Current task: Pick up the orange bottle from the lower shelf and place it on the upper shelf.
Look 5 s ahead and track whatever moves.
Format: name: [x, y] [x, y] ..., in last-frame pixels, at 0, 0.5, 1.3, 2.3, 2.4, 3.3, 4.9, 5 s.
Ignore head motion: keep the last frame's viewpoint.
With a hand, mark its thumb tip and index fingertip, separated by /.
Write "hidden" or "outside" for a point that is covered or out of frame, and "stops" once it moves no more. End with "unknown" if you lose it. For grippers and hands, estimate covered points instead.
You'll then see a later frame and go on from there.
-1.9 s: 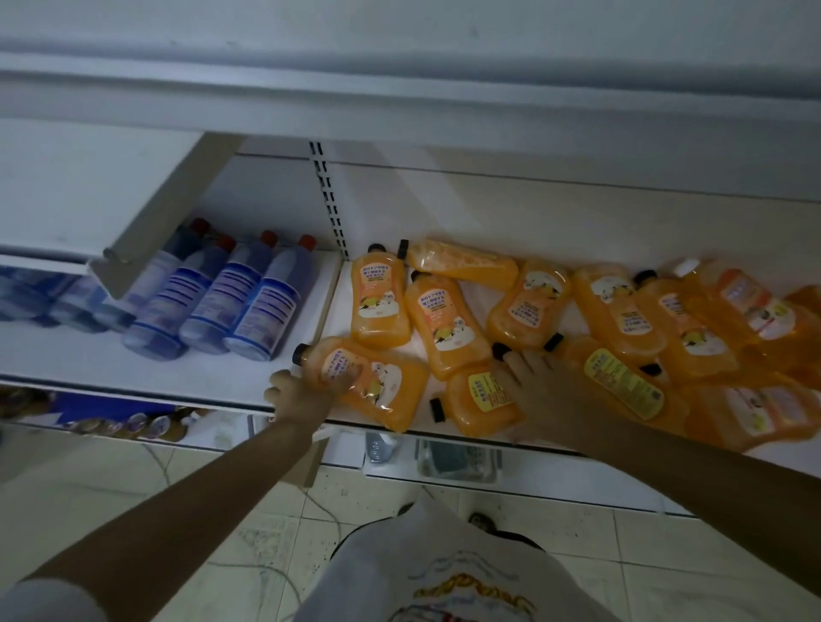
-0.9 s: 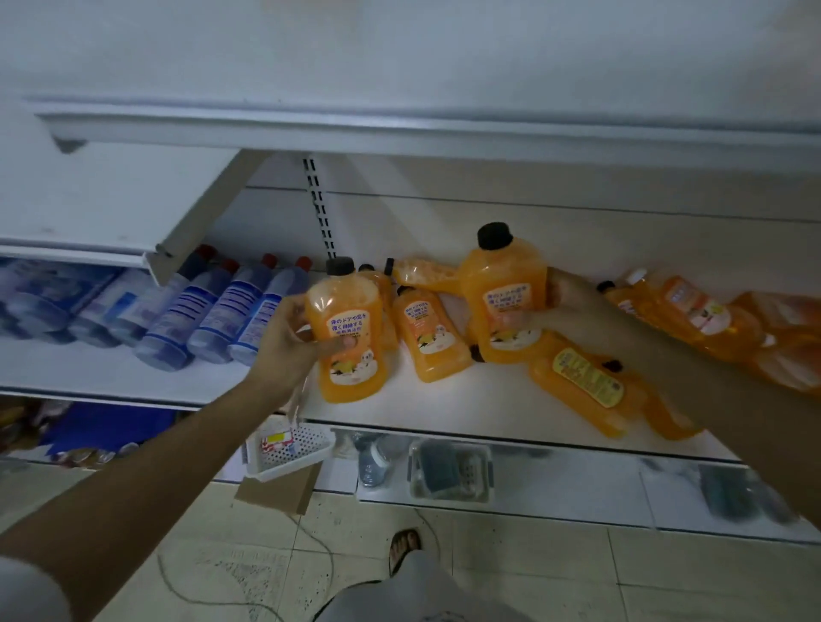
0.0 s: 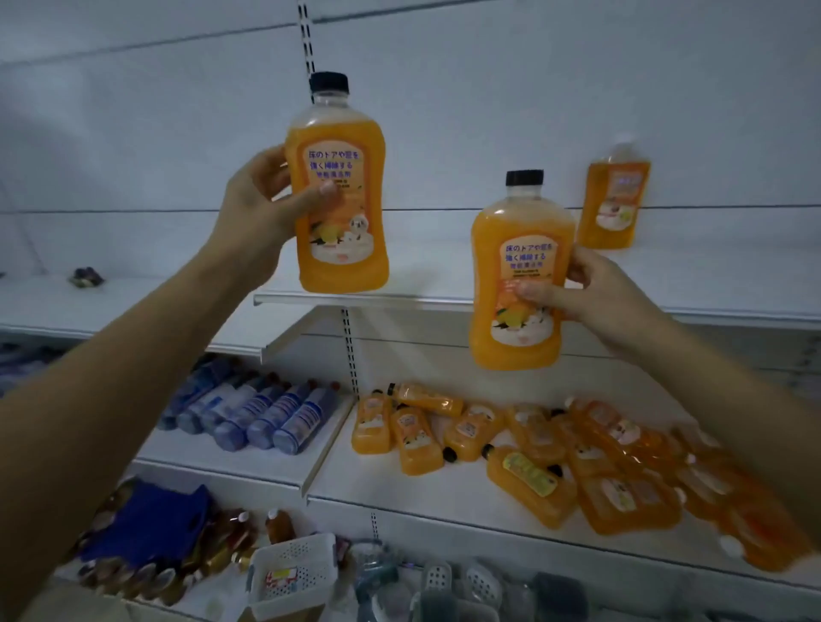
orange bottle with black cap: [337, 192] [343, 185] [393, 197] stops
orange bottle with black cap: [521, 278] [465, 195] [461, 176] [434, 194] stops
orange bottle with black cap: [414, 439] [414, 439] [414, 439] [414, 439] [414, 439] [414, 439] [411, 461] [411, 462]
orange bottle with black cap: [530, 483] [530, 483] [530, 483] [530, 483] [530, 483] [530, 483] [515, 471] [513, 473]
left hand: [332, 183]/[318, 153] [339, 172]/[324, 152] [390, 190]/[378, 147] [335, 207]/[339, 183] [342, 230]/[348, 202] [366, 511]/[378, 486] [413, 451]/[397, 439] [415, 450]/[399, 442]
right hand: [519, 285]/[517, 252] [458, 195]/[478, 175] [455, 176]/[474, 161] [455, 203]/[481, 170] [460, 231]/[478, 193] [531, 572]/[529, 526] [497, 474]/[515, 448] [492, 485]/[512, 453]

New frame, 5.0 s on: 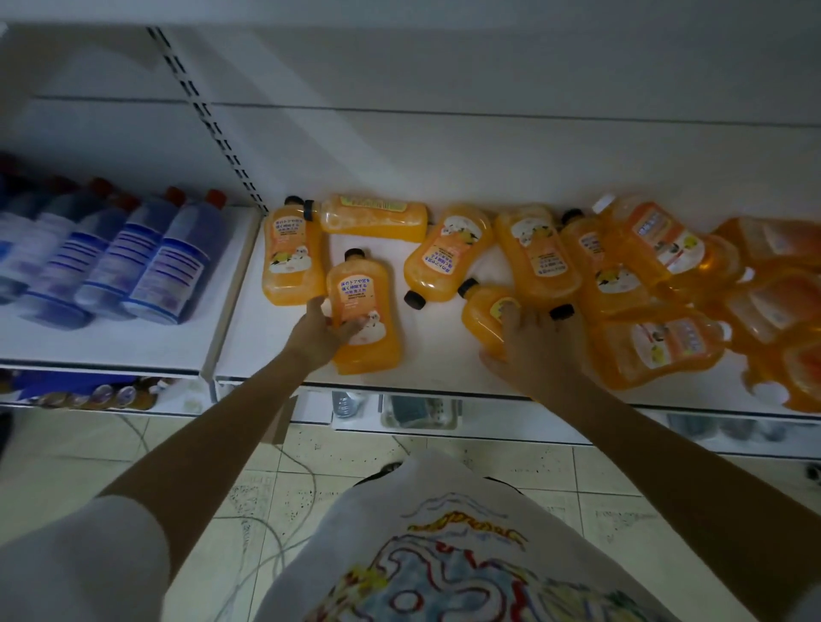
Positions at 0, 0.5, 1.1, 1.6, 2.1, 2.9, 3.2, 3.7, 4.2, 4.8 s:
orange bottle with black cap: [363, 314] [368, 319] [320, 305] hidden hidden hidden hidden outside outside hidden
orange bottle with black cap: [509, 328] [529, 314] [539, 276] [601, 444] hidden outside outside outside stops
left hand: [366, 313]/[340, 295] [372, 308]/[358, 307] [320, 339]/[289, 283] unknown
right hand: [480, 350]/[509, 301] [522, 314]/[526, 294] [555, 308]/[542, 256] [643, 602]/[620, 418] unknown

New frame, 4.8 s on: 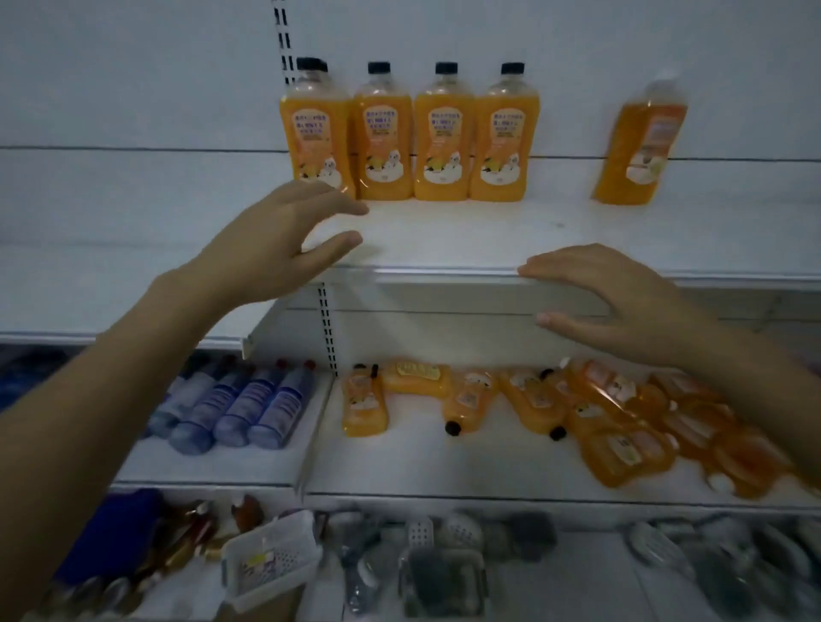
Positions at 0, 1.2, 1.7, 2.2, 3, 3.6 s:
orange bottle with black cap: [363, 401] [363, 401] [362, 411] [356, 428] [359, 437] [370, 422]
orange bottle with black cap: [470, 399] [470, 399] [471, 403] [471, 430] [486, 438] [495, 430]
left hand: [364, 230]/[364, 206] [381, 426]/[384, 411] [376, 427]/[372, 407] [370, 431]/[343, 400] [367, 427]/[355, 438] [372, 435]/[361, 421]
right hand: [525, 312]/[512, 268] [473, 447]/[469, 442] [474, 429]/[461, 397] [469, 470]/[458, 417] [466, 439]/[491, 429] [494, 432]/[489, 415]

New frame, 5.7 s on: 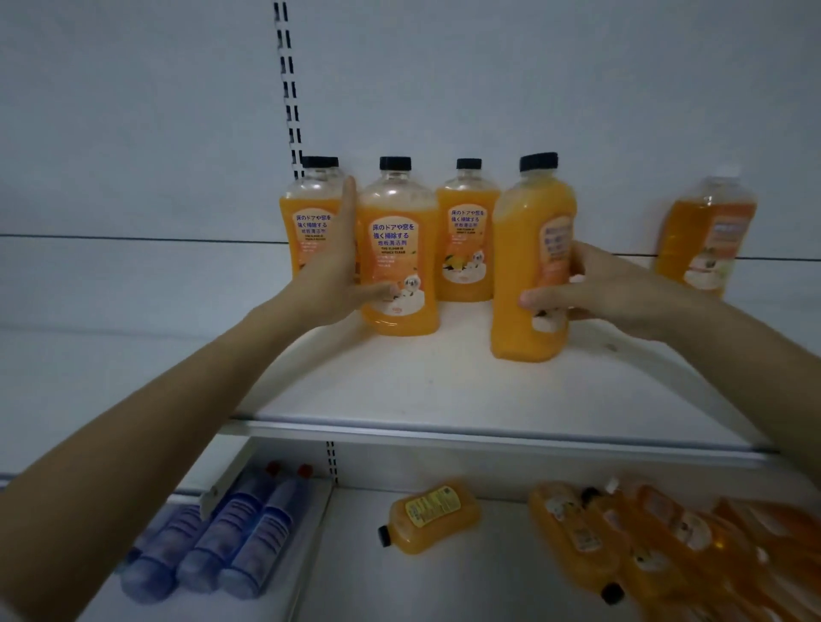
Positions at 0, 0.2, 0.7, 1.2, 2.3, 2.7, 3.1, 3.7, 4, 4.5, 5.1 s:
orange bottle with black cap: [534, 264] [522, 257] [503, 236] [470, 241] hidden hidden hidden hidden hidden hidden hidden
orange bottle with black cap: [431, 516] [431, 516] [431, 516] [431, 516] [431, 516] [431, 516] [436, 511] [434, 529] [427, 555] [409, 557] [420, 567]
orange bottle with black cap: [575, 536] [575, 536] [575, 536] [575, 536] [575, 536] [575, 536] [575, 536] [569, 534] [559, 577] [554, 578] [548, 583]
left hand: [398, 284]/[350, 174] [409, 323]/[437, 239] [405, 310]/[415, 224] [343, 309]/[352, 280] outside outside [420, 532]/[421, 510] [439, 574]/[420, 531] [419, 592]/[407, 549] [467, 571]/[451, 538] [479, 599]/[462, 559]
right hand: [520, 302]/[522, 248] [497, 287]/[506, 242] [462, 245]/[514, 215] [446, 262]/[503, 227] outside outside [540, 597]/[531, 578] [571, 584]/[575, 531] [553, 591]/[557, 562] outside/[545, 541] outside/[552, 552]

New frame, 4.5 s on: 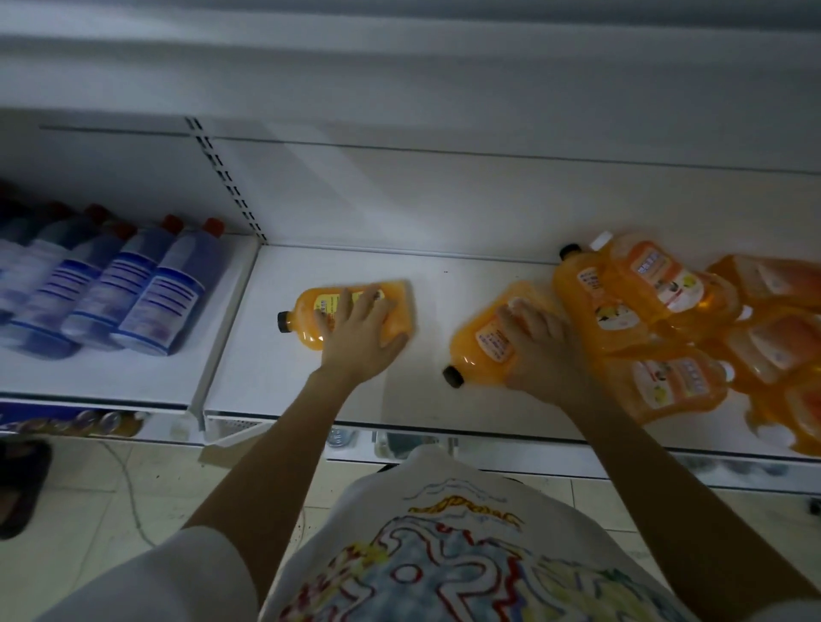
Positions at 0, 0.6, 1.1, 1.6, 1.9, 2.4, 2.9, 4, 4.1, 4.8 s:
orange bottle with black cap: [349, 314] [362, 323] [371, 337] [365, 322] [344, 335] outside hidden hidden hidden hidden
orange bottle with black cap: [502, 336] [494, 340] [492, 346] [517, 337] [555, 374] outside hidden hidden hidden hidden
left hand: [404, 330]/[391, 299] [415, 355]/[402, 318] [375, 327]/[363, 333] [362, 343]/[347, 322] [337, 381]/[320, 344] unknown
right hand: [495, 375]/[500, 302] [483, 380]/[506, 313] [484, 337]/[491, 345] [507, 360]/[524, 328] [539, 410]/[559, 362] outside unknown

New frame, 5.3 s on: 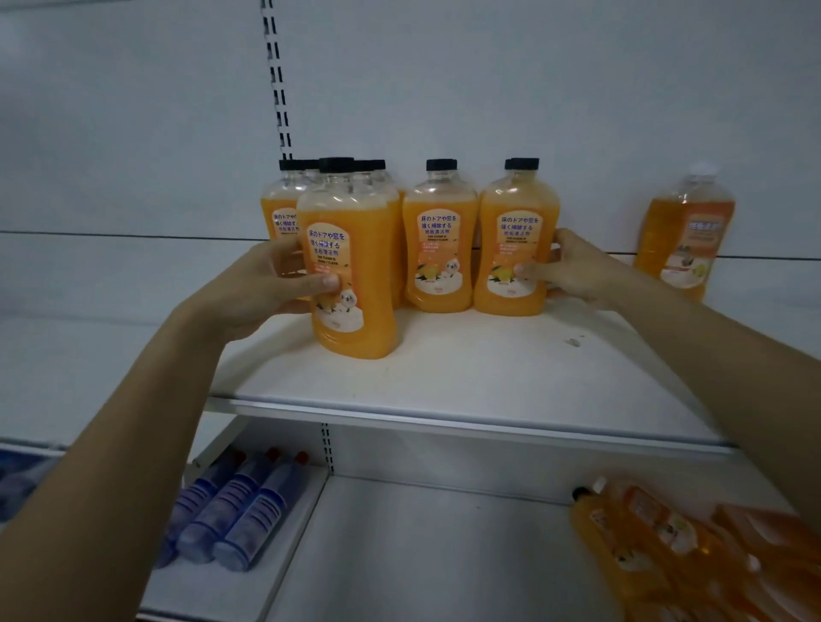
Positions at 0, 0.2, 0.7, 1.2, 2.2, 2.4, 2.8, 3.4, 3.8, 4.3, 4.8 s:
orange bottle with black cap: [350, 264] [315, 254] [275, 247] [290, 243] hidden hidden hidden hidden hidden hidden hidden
orange bottle with black cap: [516, 242] [514, 242] [493, 241] [493, 241] hidden hidden hidden hidden hidden hidden hidden
orange bottle with black cap: [616, 544] [616, 544] [616, 544] [616, 544] [616, 544] [616, 544] [616, 544] [614, 543] [599, 546] [520, 557] [513, 528]
orange bottle with white cap: [661, 525] [661, 525] [661, 525] [661, 525] [661, 525] [661, 525] [661, 525] [661, 525] [658, 528] [621, 548] [686, 526]
left hand: [338, 276]/[345, 241] [308, 267]/[308, 230] [275, 254]/[261, 231] [288, 253]/[278, 229] outside outside outside [638, 547]/[596, 534] [623, 548]/[595, 550] [542, 583]/[507, 557] [530, 567]/[506, 529]
right hand: [507, 268]/[521, 240] [511, 247]/[558, 168] [359, 365]/[358, 343] [358, 360]/[361, 341] outside outside outside [753, 617]/[733, 588] [737, 572]/[722, 540] [643, 567]/[634, 522] [707, 549]/[692, 522]

